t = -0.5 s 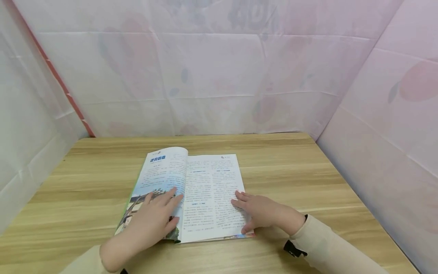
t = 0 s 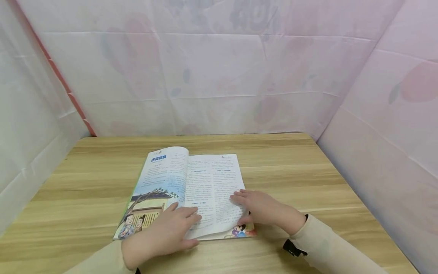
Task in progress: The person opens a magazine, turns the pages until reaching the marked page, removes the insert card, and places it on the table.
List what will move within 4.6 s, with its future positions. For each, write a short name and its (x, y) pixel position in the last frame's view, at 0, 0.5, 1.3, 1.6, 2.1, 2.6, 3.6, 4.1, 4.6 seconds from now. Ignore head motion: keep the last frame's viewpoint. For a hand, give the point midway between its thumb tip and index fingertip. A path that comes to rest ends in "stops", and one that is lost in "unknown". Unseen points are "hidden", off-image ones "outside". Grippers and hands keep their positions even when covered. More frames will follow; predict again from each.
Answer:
left hand: (203, 233) (201, 230) (194, 213) (185, 205) (161, 194) (126, 209) (123, 232) (133, 219) (170, 203)

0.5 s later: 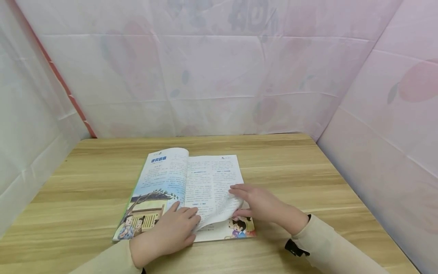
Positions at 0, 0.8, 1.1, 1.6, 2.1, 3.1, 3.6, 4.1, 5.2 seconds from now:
left hand: (201, 231) (194, 214) (184, 206) (160, 195) (125, 210) (123, 233) (133, 220) (169, 204) unknown
right hand: (236, 206) (241, 218) stops

